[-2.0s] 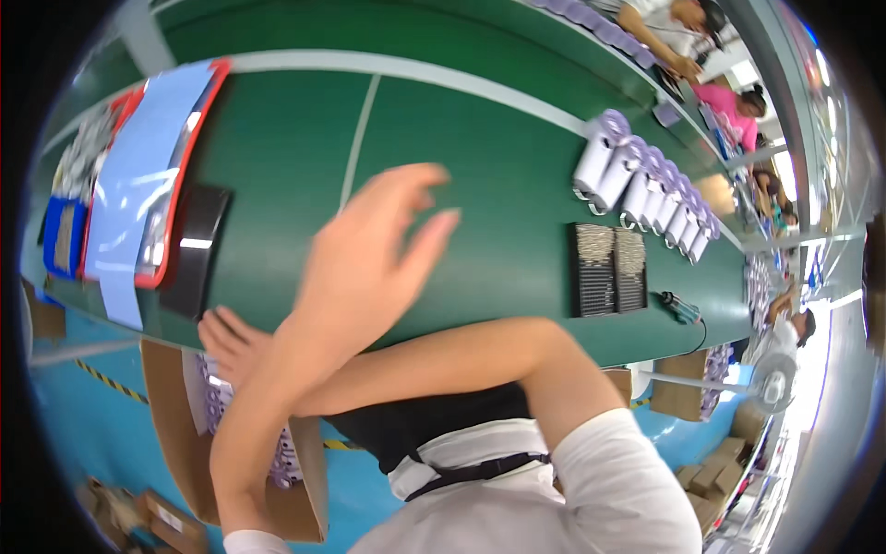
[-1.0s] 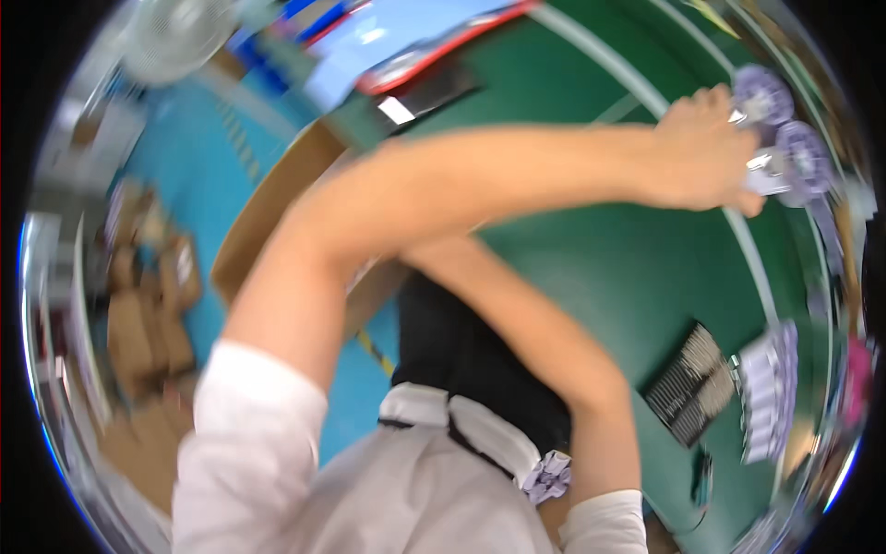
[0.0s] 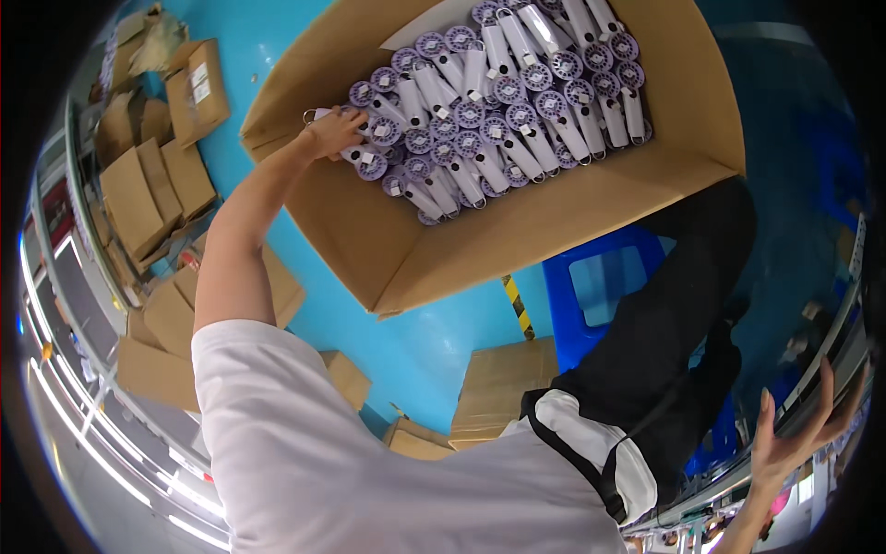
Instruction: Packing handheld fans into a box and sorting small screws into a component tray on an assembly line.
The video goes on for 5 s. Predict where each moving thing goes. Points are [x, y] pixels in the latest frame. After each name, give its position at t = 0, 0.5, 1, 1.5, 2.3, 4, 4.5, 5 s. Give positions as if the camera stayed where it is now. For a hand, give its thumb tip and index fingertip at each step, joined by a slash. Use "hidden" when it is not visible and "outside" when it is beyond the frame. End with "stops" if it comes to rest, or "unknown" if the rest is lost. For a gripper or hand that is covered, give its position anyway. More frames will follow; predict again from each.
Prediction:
first pair of purple and white handheld fans: [352, 141] [365, 141] [366, 140] [374, 141] [381, 145] hidden hidden hidden
left hand: [335, 159]/[352, 141] [351, 154]/[366, 142] [368, 150]/[369, 145] [392, 162]/[387, 141] [429, 158]/[418, 148] unknown
right hand: [779, 390]/[826, 360] [776, 421]/[828, 388] [774, 419]/[827, 392] [758, 410]/[823, 381] [777, 377]/[826, 352] unknown

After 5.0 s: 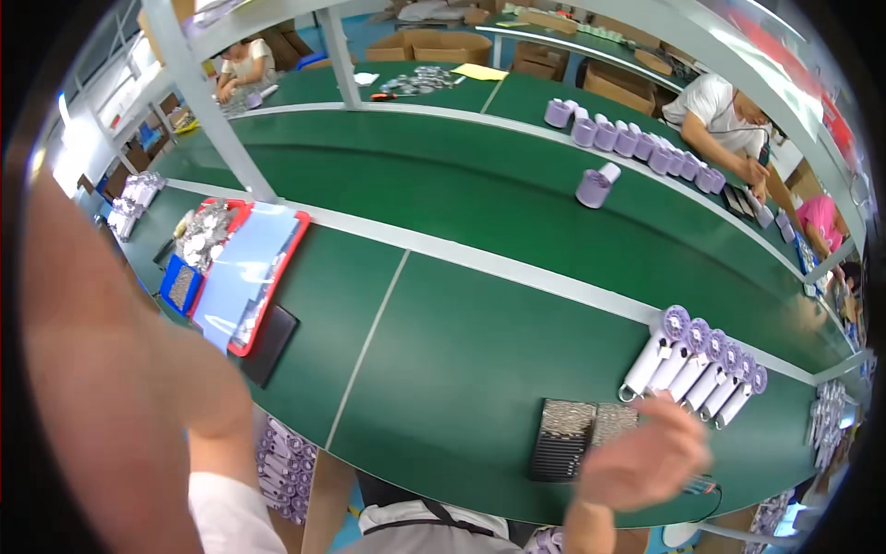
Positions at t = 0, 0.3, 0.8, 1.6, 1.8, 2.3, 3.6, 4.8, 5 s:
second pair of purple and white handheld fans: [663, 357] [663, 357] [663, 357] [663, 357] [663, 357] [672, 357] [247, 442] [385, 422] hidden
single purple and white handheld fan: [598, 184] [598, 184] [588, 172] [769, 430] [767, 438] [749, 442] hidden hidden hidden
left hand: [250, 407]/[82, 277] [574, 178]/[550, 133] [584, 189]/[566, 163] unknown
right hand: [659, 495]/[681, 462] [529, 406]/[536, 402] [580, 416]/[600, 413] [747, 449]/[759, 445] [751, 442]/[760, 446] [744, 458]/[756, 458] [324, 423]/[310, 405] [355, 456]/[325, 427] [330, 447]/[304, 417]

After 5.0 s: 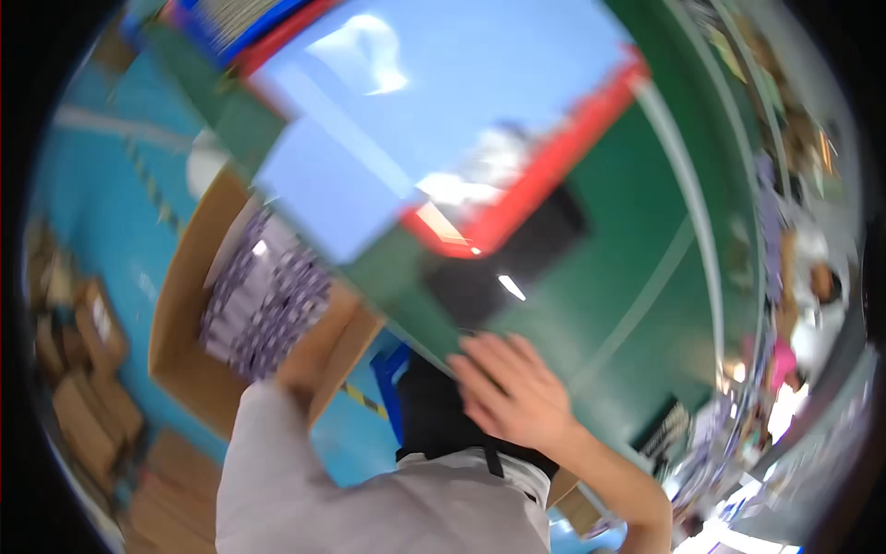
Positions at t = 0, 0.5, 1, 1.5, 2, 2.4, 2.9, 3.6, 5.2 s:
third pair of purple and white handheld fans: [705, 414] [705, 414] [706, 417] [701, 398] [748, 397] [446, 462] [308, 316] hidden hidden
left hand: [360, 284]/[359, 268] [478, 359]/[456, 318] [684, 429]/[690, 414] [681, 406]/[696, 389] [717, 408]/[736, 386] [414, 461]/[416, 451] [298, 347]/[301, 318] [316, 304]/[321, 284] unknown
right hand: [472, 400]/[452, 358] [382, 341]/[373, 301] [376, 360]/[370, 330] [425, 414]/[427, 388] [492, 425]/[483, 395] [499, 426]/[506, 398] [460, 379]/[441, 349] [461, 390]/[443, 390] [701, 402]/[706, 416]

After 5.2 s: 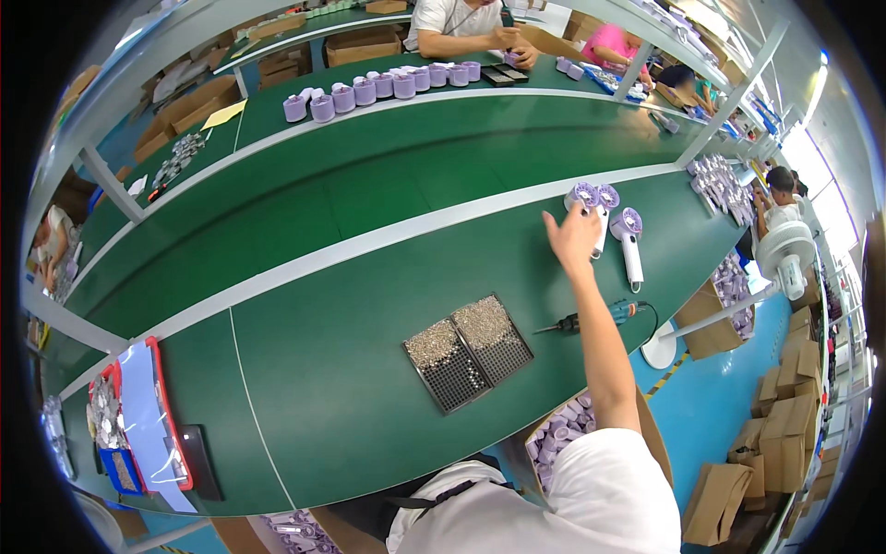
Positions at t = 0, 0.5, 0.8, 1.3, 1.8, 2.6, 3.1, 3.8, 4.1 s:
fourth pair of purple and white handheld fans: [591, 216] [590, 216] [557, 213] [289, 392] [284, 416] [265, 432] outside [359, 527] [358, 527]
right hand: [544, 214]/[572, 203] [561, 227]/[591, 221] [535, 230]/[558, 223] [331, 420]/[328, 383] [325, 449]/[310, 414] [361, 424]/[348, 402] [275, 498]/[236, 484] [283, 480]/[236, 466] [284, 479]/[236, 467]

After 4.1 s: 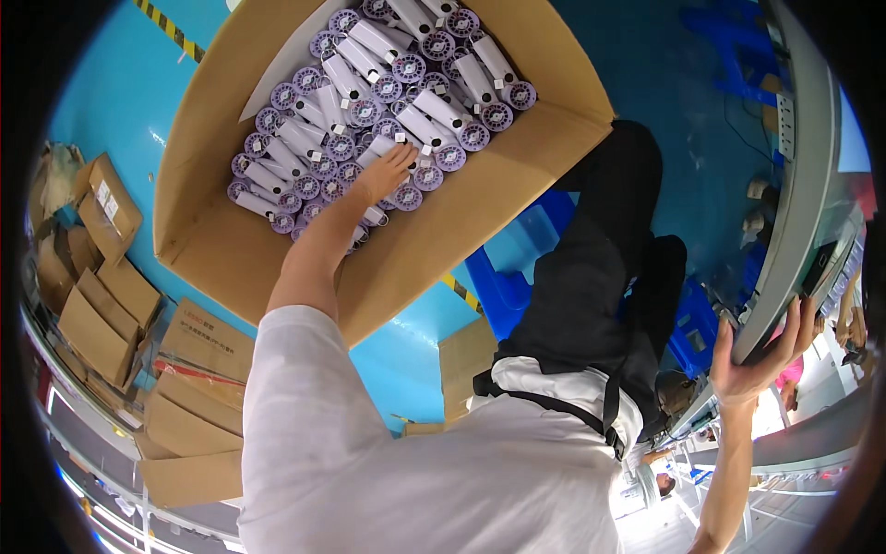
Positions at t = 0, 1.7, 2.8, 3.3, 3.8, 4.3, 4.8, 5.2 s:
black grid tray of screws: [736, 390] [736, 390] [736, 390] [736, 382] [763, 365] [764, 368] [766, 366] [765, 354]
left hand: [396, 177]/[398, 169] [711, 502]/[722, 501] [729, 384]/[749, 368] [705, 387]/[718, 392] [729, 372]/[742, 374] [741, 361]/[770, 355] [742, 364]/[772, 357] [725, 360]/[759, 353]
right hand: [735, 313]/[799, 295] [692, 441]/[710, 438] [769, 391]/[776, 391] [759, 382]/[764, 382] [751, 384]/[760, 382] [742, 374]/[750, 366] [728, 382]/[746, 376] [740, 384]/[774, 375]

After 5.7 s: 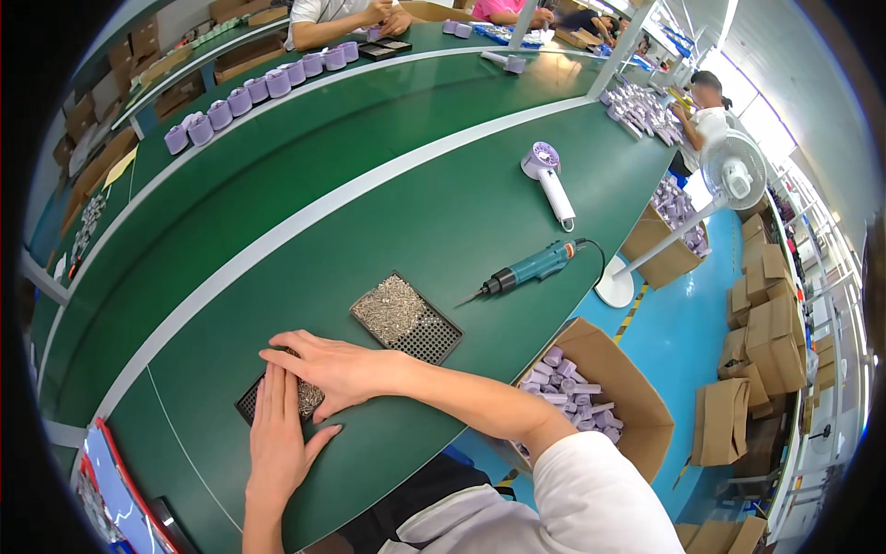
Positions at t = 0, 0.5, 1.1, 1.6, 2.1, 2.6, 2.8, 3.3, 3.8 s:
left hand: [332, 430]/[288, 369] [314, 456]/[271, 396] [321, 458]/[284, 396] [323, 448]/[280, 385] [306, 462]/[268, 403] [354, 437]/[307, 379] [354, 430]/[306, 368] [354, 424]/[306, 363] [349, 453]/[313, 396]
right hand: [322, 414]/[268, 352] [313, 429]/[265, 371] [311, 431]/[265, 373] [311, 431]/[267, 368] [311, 434]/[269, 370] [334, 418]/[276, 355] [338, 416]/[275, 349] stops

